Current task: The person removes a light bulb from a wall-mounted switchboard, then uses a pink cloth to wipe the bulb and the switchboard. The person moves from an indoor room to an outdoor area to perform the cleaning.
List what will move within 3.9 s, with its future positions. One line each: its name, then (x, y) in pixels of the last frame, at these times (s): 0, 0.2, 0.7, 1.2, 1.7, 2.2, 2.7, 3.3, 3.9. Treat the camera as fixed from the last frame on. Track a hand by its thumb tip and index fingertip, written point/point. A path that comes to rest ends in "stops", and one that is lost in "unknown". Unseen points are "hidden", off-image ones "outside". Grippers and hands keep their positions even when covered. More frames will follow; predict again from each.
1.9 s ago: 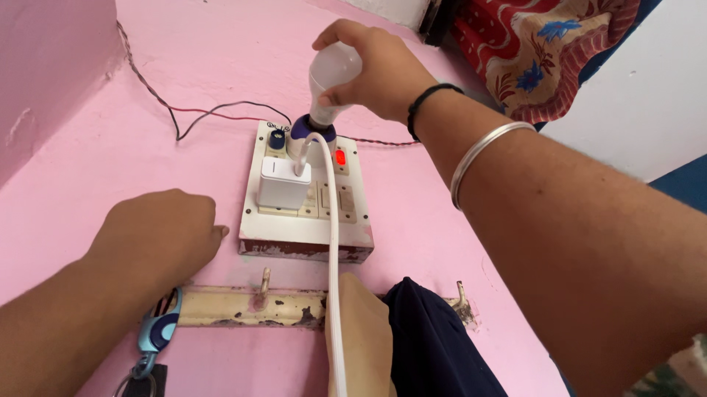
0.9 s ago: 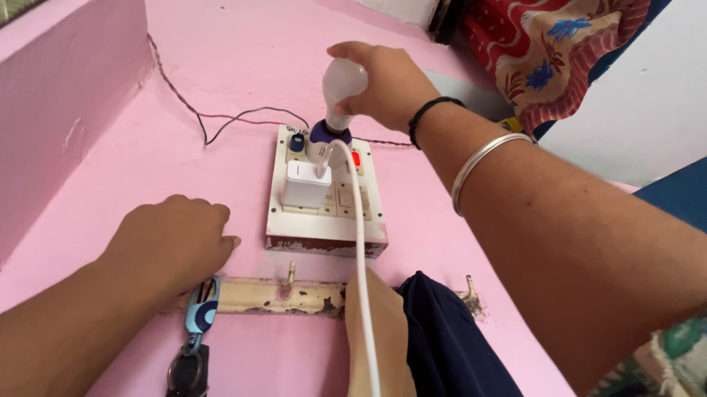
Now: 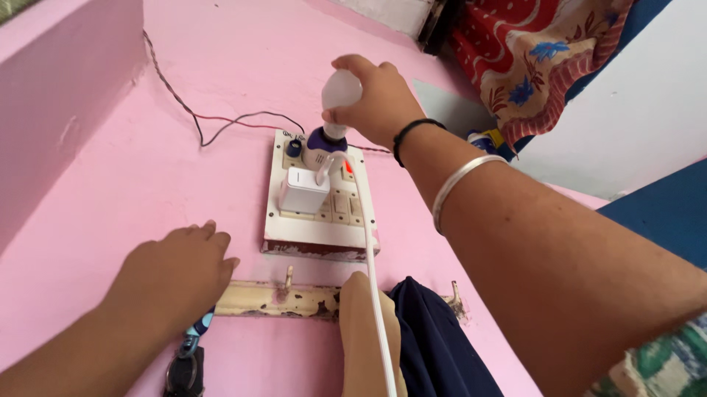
left hand: (226, 264)/(216, 248) (227, 269)/(215, 245) (229, 268)/(215, 241) (211, 277)/(215, 276) (210, 279)/(214, 255) (215, 293)/(222, 253) (193, 305)/(203, 282) (217, 286)/(215, 237) (212, 292)/(207, 240)
right hand: (329, 121)/(336, 65) (330, 125)/(337, 64) (328, 115)/(341, 63) (331, 114)/(344, 59) (333, 116)/(339, 57) (394, 116)/(406, 88) (357, 249)/(370, 200) (338, 242)/(353, 204) (347, 235)/(358, 197)

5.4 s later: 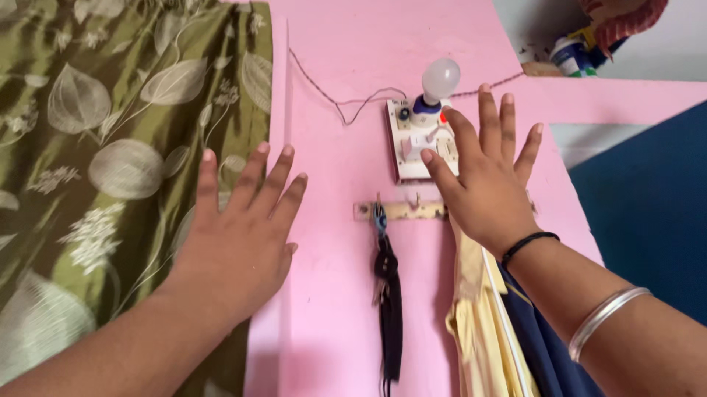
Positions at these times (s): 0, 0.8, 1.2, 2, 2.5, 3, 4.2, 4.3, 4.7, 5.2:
left hand: (288, 244)/(300, 173) (334, 340)/(354, 231) outside/(200, 315) unknown
right hand: (425, 156)/(447, 111) (457, 246)/(499, 147) (327, 322)/(367, 209) unknown

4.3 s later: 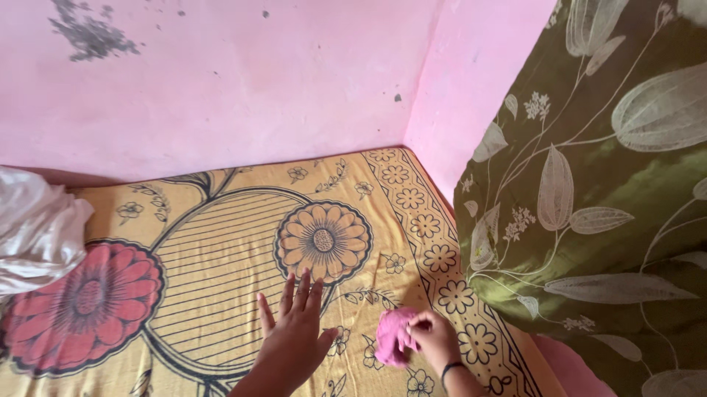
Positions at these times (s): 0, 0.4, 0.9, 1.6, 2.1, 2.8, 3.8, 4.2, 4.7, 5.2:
pink cloth: (397, 336) (352, 323) (202, 220) outside (88, 200) (192, 99) hidden (298, 135) (243, 204) hidden
left hand: (335, 333)/(315, 282) (326, 334)/(320, 274) (177, 143)/(208, 147) outside/(205, 22) outside/(235, 2) outside outside (348, 175)/(366, 139) (335, 95)/(390, 79) (441, 109)/(455, 80)
right hand: (407, 327)/(409, 326) (388, 277)/(397, 271) (397, 141)/(372, 105) (180, 193)/(216, 70) outside outside outside outside (330, 108)/(347, 49) (547, 113)/(451, 151)

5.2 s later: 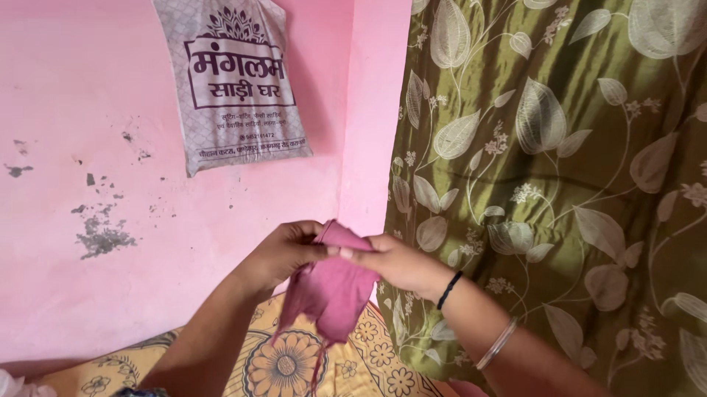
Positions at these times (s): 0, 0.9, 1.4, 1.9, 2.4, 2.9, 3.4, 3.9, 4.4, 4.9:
pink cloth: (334, 285) outside hidden hidden hidden hidden hidden hidden hidden hidden
left hand: (331, 256)/(334, 247) outside unknown
right hand: (342, 256)/(336, 265) outside unknown

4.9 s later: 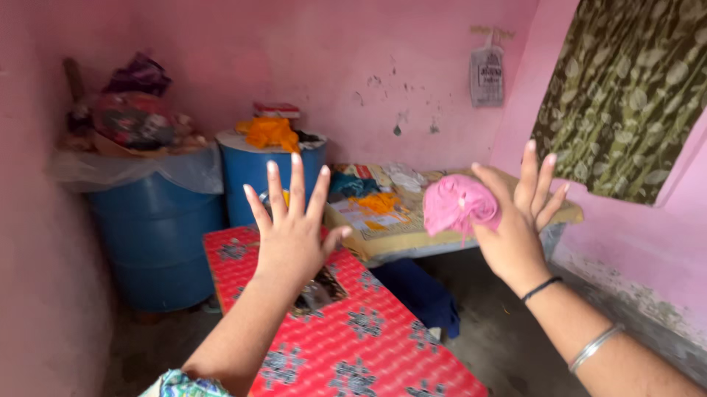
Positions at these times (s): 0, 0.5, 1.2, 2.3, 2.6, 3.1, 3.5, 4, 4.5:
pink cloth: (460, 205) (305, 251) outside hidden hidden outside outside outside outside
left hand: (349, 230)/(324, 169) (164, 277)/(122, 189) outside unknown
right hand: (474, 217)/(474, 171) (325, 268)/(317, 203) outside unknown

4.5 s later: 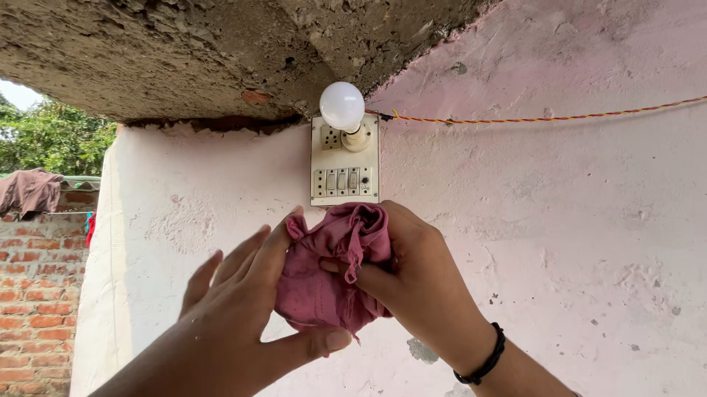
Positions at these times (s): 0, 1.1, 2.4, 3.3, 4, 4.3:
pink cloth: (331, 268) (330, 238) (305, 215) (287, 272) (274, 360) outside
glossy white LED bulb: (342, 107) (342, 107) (332, 108) (271, 196) (245, 303) (241, 330)
left hand: (330, 325)/(295, 222) (326, 228)/(328, 211) (303, 198)/(310, 180) (273, 274)/(269, 243) (265, 359)/(268, 329) (242, 372)/(266, 353)
right hand: (348, 263)/(343, 228) (381, 145)/(398, 111) (342, 129)/(320, 92) (275, 210)/(270, 166) (278, 351)/(279, 337) (289, 373)/(274, 371)

